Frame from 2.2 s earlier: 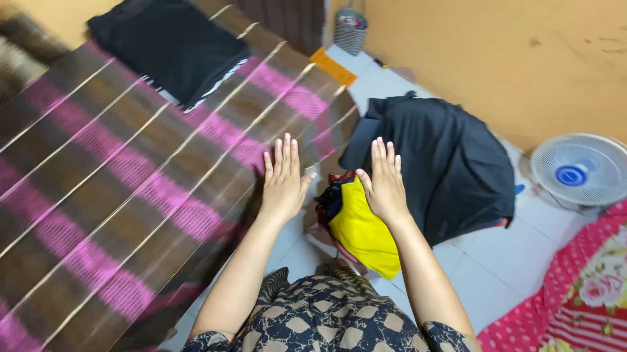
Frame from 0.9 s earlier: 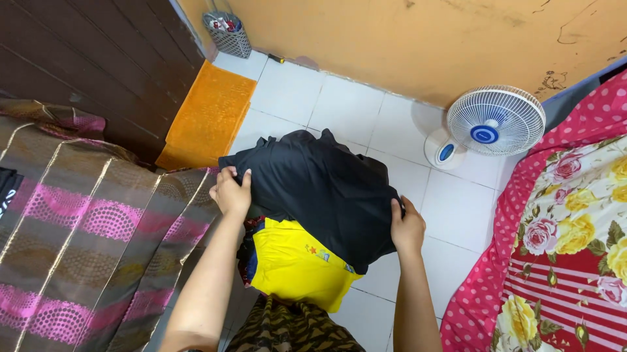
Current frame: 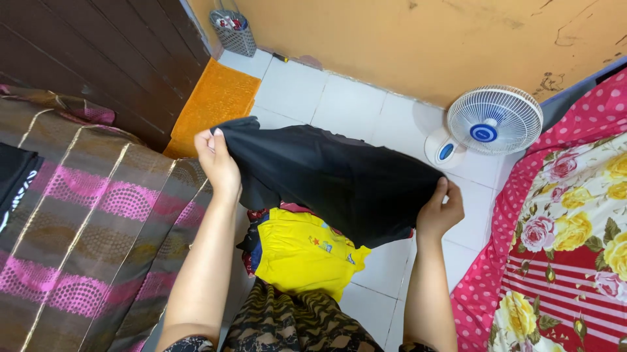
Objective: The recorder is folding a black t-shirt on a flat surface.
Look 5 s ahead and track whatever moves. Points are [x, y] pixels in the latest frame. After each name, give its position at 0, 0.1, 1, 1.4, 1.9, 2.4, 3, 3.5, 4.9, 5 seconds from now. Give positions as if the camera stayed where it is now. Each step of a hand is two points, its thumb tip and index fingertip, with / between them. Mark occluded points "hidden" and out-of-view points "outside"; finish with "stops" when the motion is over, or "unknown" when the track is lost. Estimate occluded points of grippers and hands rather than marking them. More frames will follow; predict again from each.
black t-shirt: [328, 181] [330, 189] outside outside outside outside outside outside outside outside
left hand: [217, 134]/[218, 135] [203, 129]/[203, 131] [237, 330]/[220, 307] outside outside outside outside outside outside outside
right hand: [443, 180]/[440, 183] [452, 179]/[445, 184] [230, 329]/[232, 319] outside outside outside outside outside outside outside

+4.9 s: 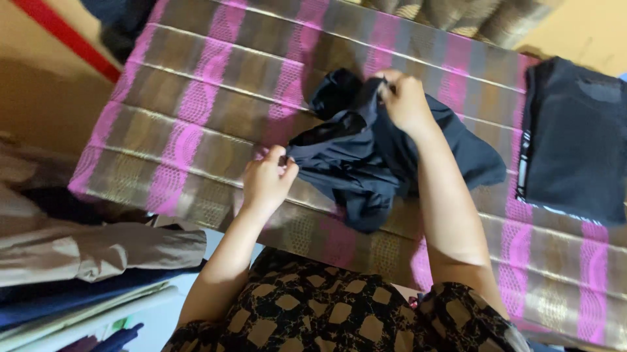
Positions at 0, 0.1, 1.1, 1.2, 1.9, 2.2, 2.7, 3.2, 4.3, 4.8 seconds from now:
black t-shirt: [377, 156] [370, 154] [319, 142] [327, 142] [322, 146] [338, 141] [338, 144] [330, 138] [340, 154] [345, 156]
left hand: [293, 160]/[285, 154] [272, 161]/[265, 151] [273, 127]/[269, 115] [277, 123]/[273, 110] [305, 102]/[302, 82] [304, 102]/[301, 83] [308, 102]/[308, 80] [308, 100]/[309, 78] [289, 60]/[274, 26] [281, 57]/[277, 60]
right hand: [380, 90]/[373, 83] [357, 62]/[353, 56] [319, 32]/[322, 15] [318, 38]/[326, 13] [424, 151]/[436, 139] [453, 125]/[469, 124] [456, 149]/[451, 155] [398, 168]/[408, 153] [489, 133]/[498, 133] [502, 134]/[508, 135]

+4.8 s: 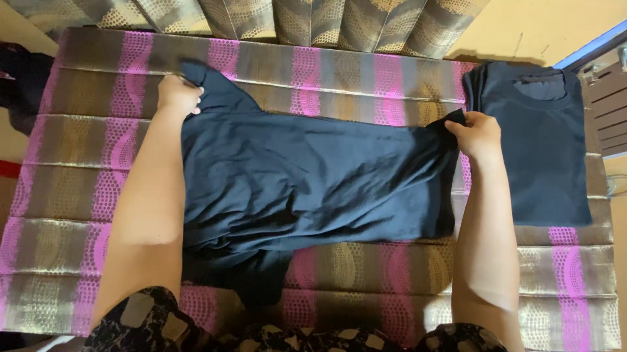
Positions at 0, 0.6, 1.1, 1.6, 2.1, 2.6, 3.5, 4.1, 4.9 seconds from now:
black t-shirt: [299, 181] [290, 164] [286, 159] [290, 170] [292, 167] [299, 177] [333, 249] [346, 263] [346, 254]
left hand: [201, 90]/[198, 94] [222, 102]/[208, 85] [295, 285]/[293, 258] [263, 258]/[262, 252] [290, 263]/[276, 239] [268, 283]/[250, 267] outside outside [207, 349]/[199, 345]
right hand: [448, 123]/[454, 122] [426, 141]/[438, 126] [426, 229]/[459, 201] [463, 175]/[461, 179] [426, 165]/[433, 155] [437, 147]/[439, 152] [525, 268]/[528, 275] [515, 301]/[510, 303] [478, 313]/[486, 301]

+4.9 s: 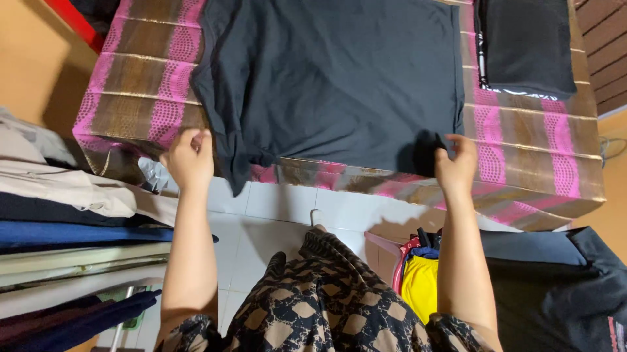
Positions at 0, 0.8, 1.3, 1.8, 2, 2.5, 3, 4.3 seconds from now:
black t-shirt: [328, 78] [309, 92] [302, 99] [295, 83] [299, 89] [292, 82] [291, 91] [287, 104]
left hand: [208, 134]/[203, 136] [184, 122]/[173, 110] [176, 133]/[166, 111] [210, 140]/[196, 118] [211, 143]/[202, 121] [231, 94]/[226, 75] [210, 12]/[199, 0] [278, 44]/[275, 25]
right hand: [443, 150]/[450, 138] [319, 113]/[319, 104] [250, 78]/[247, 71] [192, 54]/[174, 42] [196, 48]/[186, 45] [216, 37]/[196, 24] [288, 33]/[290, 23] [423, 36]/[425, 38]

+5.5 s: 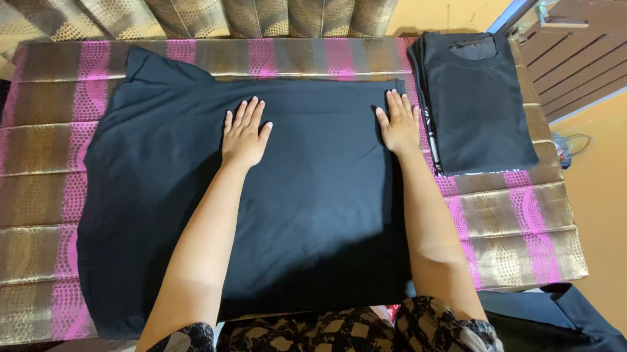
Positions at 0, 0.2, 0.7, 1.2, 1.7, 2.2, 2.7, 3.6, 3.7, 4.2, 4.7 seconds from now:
left hand: [269, 124]/[260, 102] [268, 124]/[259, 100] [269, 121]/[260, 97] [266, 117]/[264, 98] [246, 190]/[227, 163] [260, 234]/[235, 207] [174, 246]/[145, 227] [165, 209]/[138, 191] [155, 187]/[129, 173] [178, 107]/[163, 92] [242, 155]/[225, 128]
right hand: [377, 110]/[391, 91] [354, 118]/[372, 99] [353, 147]/[369, 120] [377, 141]/[397, 116] [385, 139]/[403, 113] [287, 206]/[289, 174] [375, 207]/[383, 179] [328, 196]/[336, 167] [316, 178]/[323, 151] [277, 153]/[281, 126] [276, 151]/[282, 124]

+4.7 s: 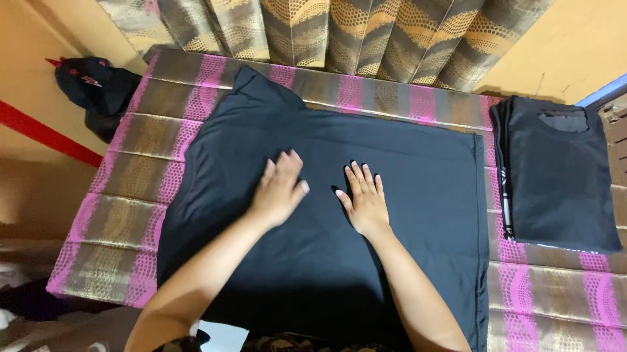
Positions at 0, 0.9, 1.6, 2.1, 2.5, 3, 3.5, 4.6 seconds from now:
black t-shirt: [325, 207] [325, 207] [325, 207] [325, 207] [335, 214] [324, 215] [329, 192] [307, 198]
left hand: [305, 186]/[296, 158] [197, 219]/[171, 192] [256, 279]/[245, 245] [186, 310]/[168, 294] [174, 294]/[167, 296] [143, 294]/[138, 297] [170, 189]/[164, 194] [138, 241]/[129, 229]
right hand: [338, 191]/[349, 166] [405, 226]/[430, 204] [410, 292]/[429, 268] [422, 351]/[429, 337] outside/[436, 349] [465, 308]/[467, 308] [451, 241]/[457, 242] [260, 232]/[247, 226]

